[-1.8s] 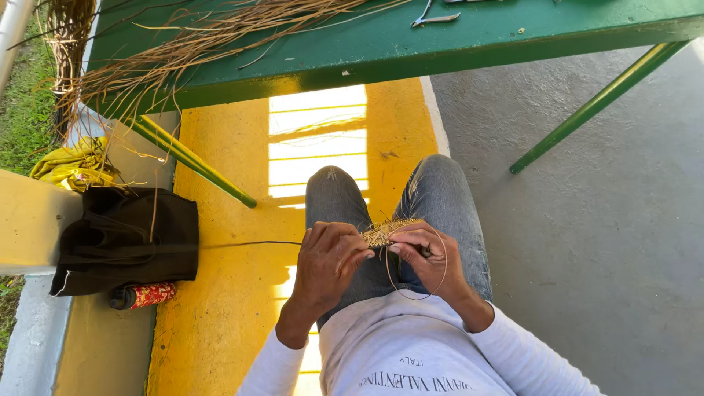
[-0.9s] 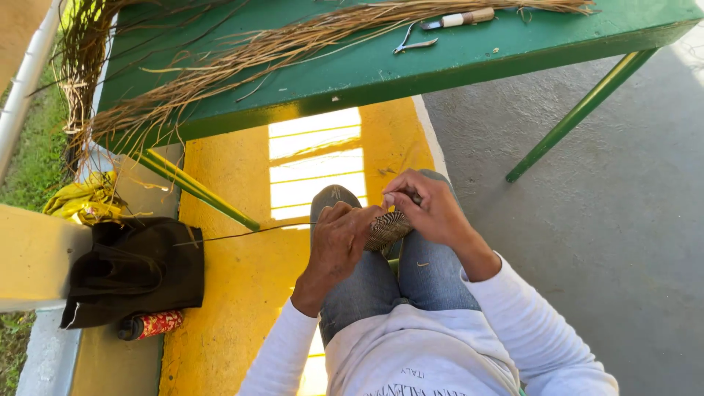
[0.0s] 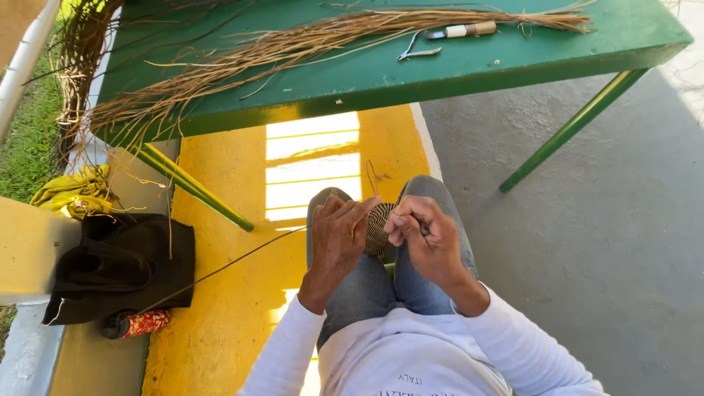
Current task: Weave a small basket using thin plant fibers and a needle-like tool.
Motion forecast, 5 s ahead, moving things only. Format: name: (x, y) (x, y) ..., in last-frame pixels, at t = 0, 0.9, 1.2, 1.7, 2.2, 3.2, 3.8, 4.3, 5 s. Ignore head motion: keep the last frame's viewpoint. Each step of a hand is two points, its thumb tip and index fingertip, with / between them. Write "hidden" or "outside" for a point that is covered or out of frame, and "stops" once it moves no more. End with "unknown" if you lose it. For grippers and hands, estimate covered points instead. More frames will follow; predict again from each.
round woven basket base: (376, 229) (393, 230) (393, 229) (389, 226) (389, 227) (385, 225) (383, 223) (390, 228) (393, 232)
awl with blue-tipped handle: (424, 228) (429, 212) (427, 214) (421, 213) (418, 209) (426, 229) (526, 241) (429, 213) (431, 218)
thin tan weaving fiber: (372, 176) (451, 230) (451, 235) (407, 204) (401, 196) (376, 176) (457, 223) (438, 231) (451, 236)
left hand: (369, 214)/(378, 198) (378, 230)/(381, 218) (383, 231)/(383, 218) (380, 223)/(378, 213) (378, 219)/(380, 209) (373, 213)/(384, 194) (367, 208)/(366, 186) (377, 230)/(379, 218) (386, 238)/(384, 228)
right hand: (402, 216)/(399, 214) (404, 200)/(398, 193) (403, 205)/(399, 200) (395, 207)/(392, 209) (397, 203)/(399, 197) (398, 216)/(406, 206) (551, 208)/(568, 201) (402, 201)/(398, 194) (404, 211)/(398, 209)

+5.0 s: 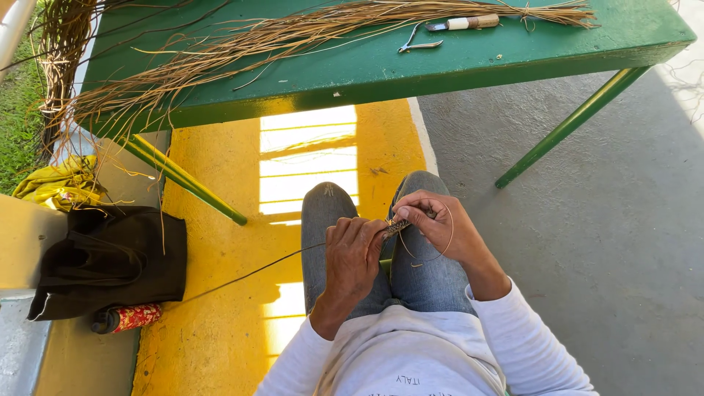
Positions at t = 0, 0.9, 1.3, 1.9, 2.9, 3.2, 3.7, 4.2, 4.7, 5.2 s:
round woven basket base: (393, 228) (391, 224) (386, 227) (391, 221) (393, 224) (388, 225) (383, 239) (382, 240) (391, 233) (389, 218)
awl with blue-tipped handle: (430, 213) (434, 230) (415, 228) (443, 235) (430, 214) (432, 218) (430, 242) (424, 263) (433, 248) (422, 223)
thin tan weaving fiber: (450, 232) (441, 184) (416, 155) (414, 216) (446, 230) (449, 234) (442, 234) (433, 268) (446, 242) (402, 205)
left hand: (385, 234)/(384, 224) (382, 216)/(382, 209) (383, 217)/(383, 208) (382, 216)/(380, 209) (390, 229)/(386, 216) (390, 233)/(384, 215) (389, 247)/(367, 240) (374, 258)/(366, 247) (384, 240)/(385, 230) (387, 205)/(388, 198)
right hand: (403, 207)/(397, 205) (413, 215)/(418, 207) (396, 216)/(400, 208) (422, 218)/(421, 215) (403, 208)/(401, 202) (404, 213)/(399, 210) (404, 245)/(400, 232) (396, 257)/(398, 247) (404, 240)/(403, 233) (400, 211)/(406, 203)

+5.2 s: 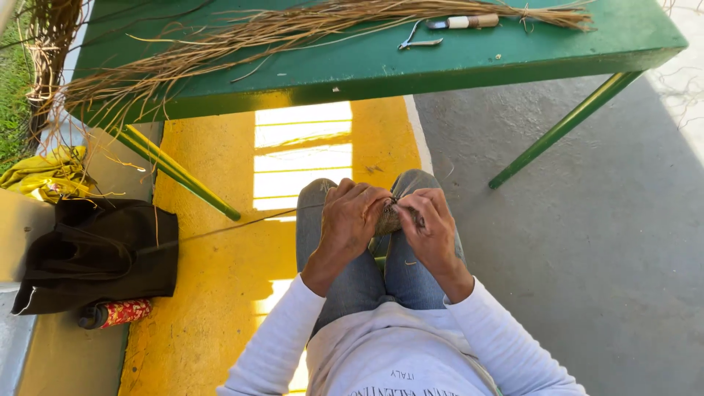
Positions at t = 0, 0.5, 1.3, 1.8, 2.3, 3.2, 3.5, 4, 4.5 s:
round woven basket base: (387, 216) (393, 213) (396, 216) (394, 215) (394, 217) (406, 211) (401, 211) stops
awl with blue-tipped handle: (420, 221) (457, 254) (442, 213) (436, 209) (433, 211) (439, 196) (441, 192) (447, 218) (519, 251)
thin tan weaving fiber: (400, 202) (417, 220) (415, 231) (440, 228) (433, 220) (430, 160) (397, 165) (398, 179) (441, 214)
left hand: (386, 202)/(388, 195) (388, 200)/(385, 195) (389, 210)/(387, 206) (386, 213)/(388, 199) (391, 216)/(388, 210) (397, 206)/(401, 196) (389, 205)/(406, 191) (388, 202)/(404, 184) (391, 199)/(399, 183)
right hand: (398, 208)/(404, 201) (428, 233)/(427, 232) (420, 195)/(416, 181) (410, 197)/(409, 191) (407, 202)/(400, 206) (417, 186)/(418, 185) (416, 181)/(414, 173) (419, 201)/(421, 198) (488, 225)/(500, 221)

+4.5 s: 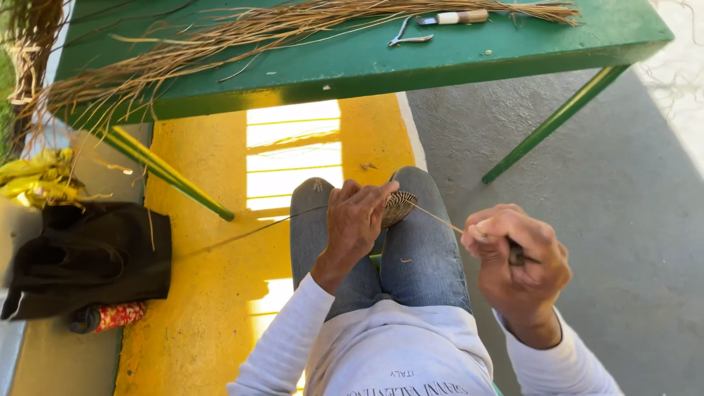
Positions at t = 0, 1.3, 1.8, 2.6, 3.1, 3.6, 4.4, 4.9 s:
round woven basket base: (396, 208) (397, 216) (397, 219) (396, 220) (397, 221) (397, 224) (397, 225) (382, 212)
awl with blue-tipped handle: (515, 254) (437, 206) (434, 212) (435, 216) (436, 239) (438, 244) (448, 236) (417, 254)
thin tan weaving fiber: (438, 218) (432, 219) (437, 221) (436, 223) (440, 225) (432, 226) (436, 245) (419, 198)
left hand: (388, 201)/(396, 184) (390, 217)/(390, 206) (394, 222)/(392, 213) (394, 225)/(393, 216) (394, 225)/(393, 217) (394, 229)/(393, 219) (397, 233)/(391, 223) (380, 222)/(371, 216)
right hand: (484, 229)/(496, 224) (412, 194)/(411, 193) (409, 203)/(402, 206) (407, 207)/(402, 209) (409, 210)/(401, 216) (406, 216)/(399, 219) (432, 199)/(426, 202) (413, 256)/(411, 228)

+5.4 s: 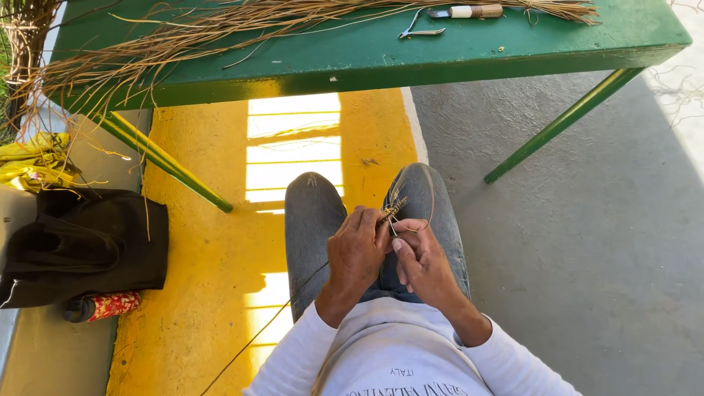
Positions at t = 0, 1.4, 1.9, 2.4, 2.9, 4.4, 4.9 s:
round woven basket base: (387, 211) (381, 202) (387, 210) (383, 216) (396, 211) (397, 218) (399, 222)
awl with blue-tipped handle: (405, 242) (419, 232) (410, 244) (405, 240) (418, 253) (412, 247) (423, 254)
thin tan weaving fiber: (431, 194) (458, 154) (444, 165) (431, 176) (453, 175) (451, 159) (456, 161)
left hand: (386, 223)/(379, 218) (389, 263)/(376, 248) (388, 219)/(385, 199) (383, 220)/(383, 204) (396, 228)/(396, 208) (398, 225)/(400, 204) (405, 227)/(405, 205)
right hand: (398, 242)/(397, 229) (418, 224)/(408, 200) (409, 232)/(396, 211) (403, 244)/(394, 218) (417, 243)/(405, 220) (410, 253)/(404, 223) (419, 245)/(408, 224)

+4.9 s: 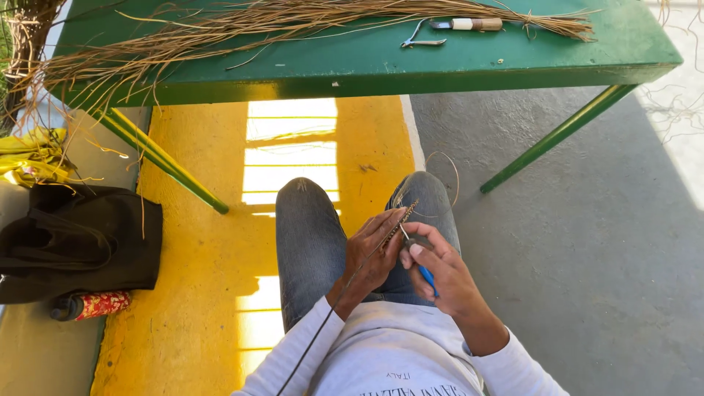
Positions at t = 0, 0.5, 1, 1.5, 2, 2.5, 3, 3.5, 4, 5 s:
round woven basket base: (396, 224) (397, 220) (395, 223) (396, 218) (396, 214) (398, 217) (398, 219) (385, 216) (386, 221) (381, 236)
awl with blue-tipped handle: (418, 257) (408, 247) (409, 249) (407, 247) (403, 248) (409, 244) (408, 250) (427, 245) (456, 202) (430, 261)
thin tan weaving fiber: (453, 167) (449, 158) (455, 170) (457, 164) (447, 158) (459, 162) (462, 162) (442, 141) (488, 166) (464, 268)
left hand: (401, 230)/(402, 208) (396, 230)/(399, 207) (399, 231)/(399, 206) (396, 229)/(396, 203) (395, 226)/(395, 198) (402, 229)/(402, 200) (400, 229)/(399, 201) (383, 198)/(381, 183) (391, 199)/(395, 189) (389, 255)/(369, 251)
right hand: (415, 248)/(405, 227) (407, 255)/(401, 228) (407, 259)/(399, 231) (406, 258)/(398, 227) (404, 258)/(395, 228) (409, 251)/(399, 230) (404, 259)/(398, 230) (416, 250)/(413, 229) (432, 191)/(436, 178) (405, 252)/(409, 243)

